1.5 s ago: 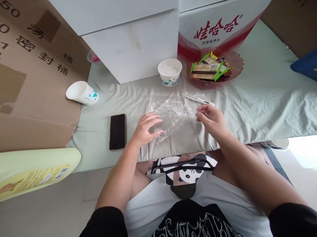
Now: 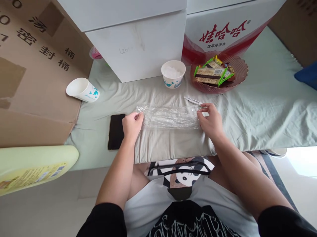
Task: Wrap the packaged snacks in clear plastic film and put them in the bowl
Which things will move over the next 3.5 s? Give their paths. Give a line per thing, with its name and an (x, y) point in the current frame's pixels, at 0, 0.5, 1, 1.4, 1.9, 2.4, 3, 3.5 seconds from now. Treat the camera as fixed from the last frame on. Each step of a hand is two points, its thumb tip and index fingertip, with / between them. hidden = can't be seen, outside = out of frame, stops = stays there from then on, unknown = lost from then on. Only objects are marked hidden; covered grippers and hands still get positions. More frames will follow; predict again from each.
clear plastic film sheet: (170, 117) (172, 113) (173, 113) (170, 113) (167, 122) (167, 124) (162, 123) (172, 123)
left hand: (141, 113)/(138, 122) (144, 109)/(142, 117) (147, 106)/(143, 107) (163, 118)/(160, 119) (154, 116)/(155, 111) (169, 161)/(176, 141) (155, 136)/(165, 138) (162, 134)/(156, 116)
right hand: (198, 113)/(200, 107) (201, 109)/(202, 106) (204, 109)/(205, 103) (188, 120)/(184, 117) (175, 140)/(172, 139) (185, 129)/(182, 130) (180, 148)/(179, 126) (184, 129)/(184, 126)

